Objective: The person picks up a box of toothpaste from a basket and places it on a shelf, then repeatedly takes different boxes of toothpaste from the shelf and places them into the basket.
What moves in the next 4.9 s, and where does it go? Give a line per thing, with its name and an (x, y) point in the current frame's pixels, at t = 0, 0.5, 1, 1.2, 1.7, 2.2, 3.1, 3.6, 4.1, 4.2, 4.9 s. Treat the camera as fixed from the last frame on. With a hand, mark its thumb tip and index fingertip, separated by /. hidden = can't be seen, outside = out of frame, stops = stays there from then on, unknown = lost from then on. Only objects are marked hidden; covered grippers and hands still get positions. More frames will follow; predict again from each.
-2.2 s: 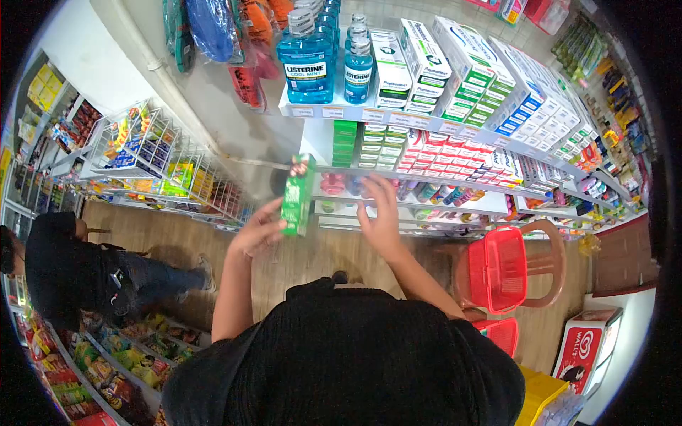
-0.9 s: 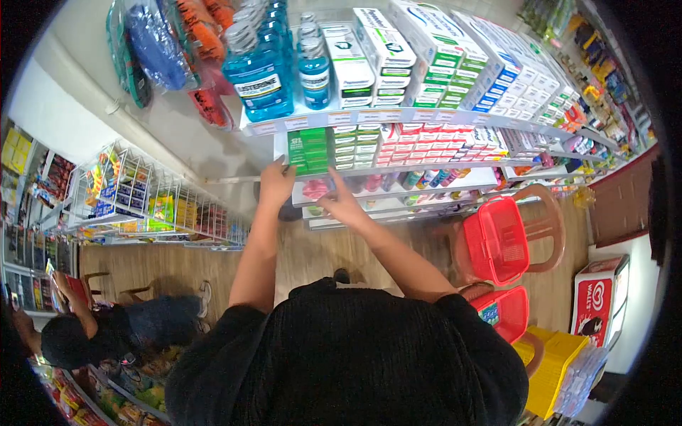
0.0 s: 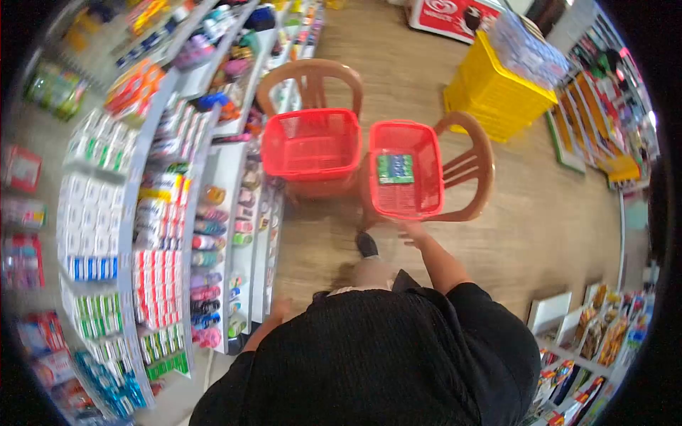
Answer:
green toothpaste box: (395, 180) (395, 180) (390, 186) (393, 191) (402, 181) (341, 167) (203, 398) (168, 372) (167, 371) (167, 372) (161, 375)
left hand: (292, 299)/(287, 289) (398, 182)/(397, 185) (399, 182)/(397, 181) (389, 189)/(388, 192) (396, 185)/(397, 189) (343, 187)/(340, 187) (223, 396)/(218, 391) (173, 377)/(173, 372) (172, 373)/(171, 369) (172, 372)/(171, 367) (207, 365)/(195, 371)
right hand: (398, 227)/(396, 225) (415, 185)/(416, 183) (399, 182)/(407, 183) (399, 184)/(405, 184) (411, 173)/(414, 171) (336, 143)/(334, 135) (221, 381)/(209, 376) (195, 364)/(178, 349) (196, 368)/(175, 348) (196, 368)/(175, 348) (240, 344)/(227, 335)

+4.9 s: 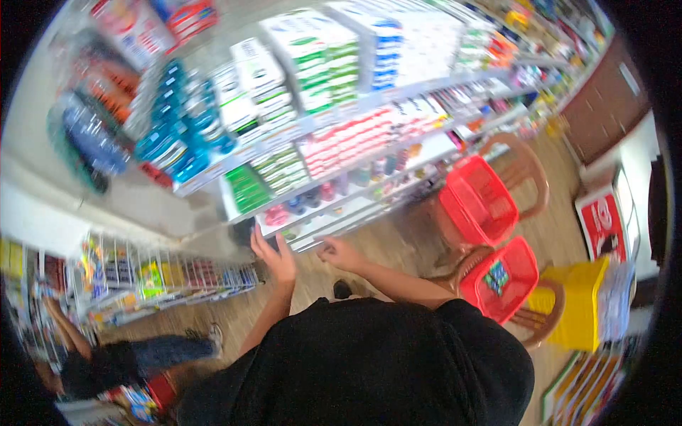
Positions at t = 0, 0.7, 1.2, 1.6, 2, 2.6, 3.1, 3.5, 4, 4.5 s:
green toothpaste box: (493, 285) (493, 285) (493, 285) (493, 284) (517, 277) (487, 224) (340, 274) (233, 266) (228, 190) (229, 189)
left hand: (281, 234)/(260, 224) (453, 287)/(448, 287) (486, 283)/(482, 282) (492, 284)/(487, 284) (505, 281)/(497, 279) (481, 206)/(482, 207) (320, 291)/(324, 272) (238, 282)/(241, 273) (226, 187)/(229, 184) (232, 188)/(232, 180)
right hand: (322, 253)/(317, 235) (497, 305)/(493, 304) (497, 289)/(504, 292) (496, 284)/(497, 291) (520, 276)/(526, 278) (482, 251)/(483, 243) (358, 251)/(349, 243) (284, 235)/(271, 209) (274, 217)/(266, 189) (272, 217)/(263, 189)

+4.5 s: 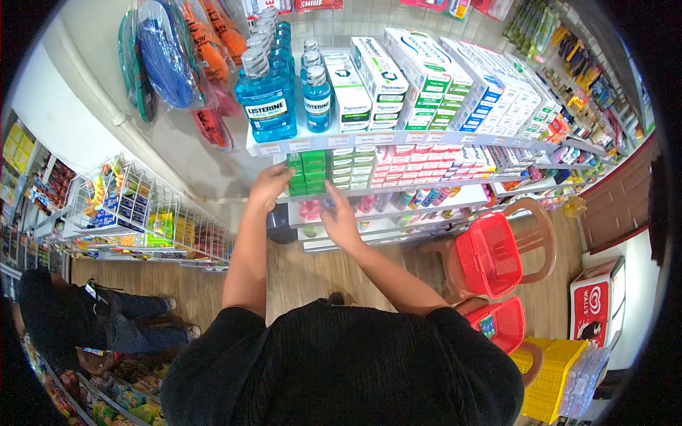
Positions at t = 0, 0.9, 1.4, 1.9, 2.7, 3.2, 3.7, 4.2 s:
green toothpaste box: (484, 326) (484, 326) (484, 326) (484, 326) (516, 322) (515, 271) (415, 272) (272, 228)
left hand: (294, 167)/(293, 161) (347, 234)/(336, 228) (459, 325)/(455, 325) (482, 323)/(480, 319) (505, 321)/(502, 323) (518, 260)/(517, 253) (392, 283)/(392, 264) (274, 249)/(277, 237)
right hand: (327, 209)/(329, 179) (421, 302)/(427, 292) (475, 341)/(472, 339) (482, 338)/(482, 340) (523, 321)/(525, 320) (513, 307)/(520, 299) (449, 266)/(451, 260) (343, 224)/(348, 201)

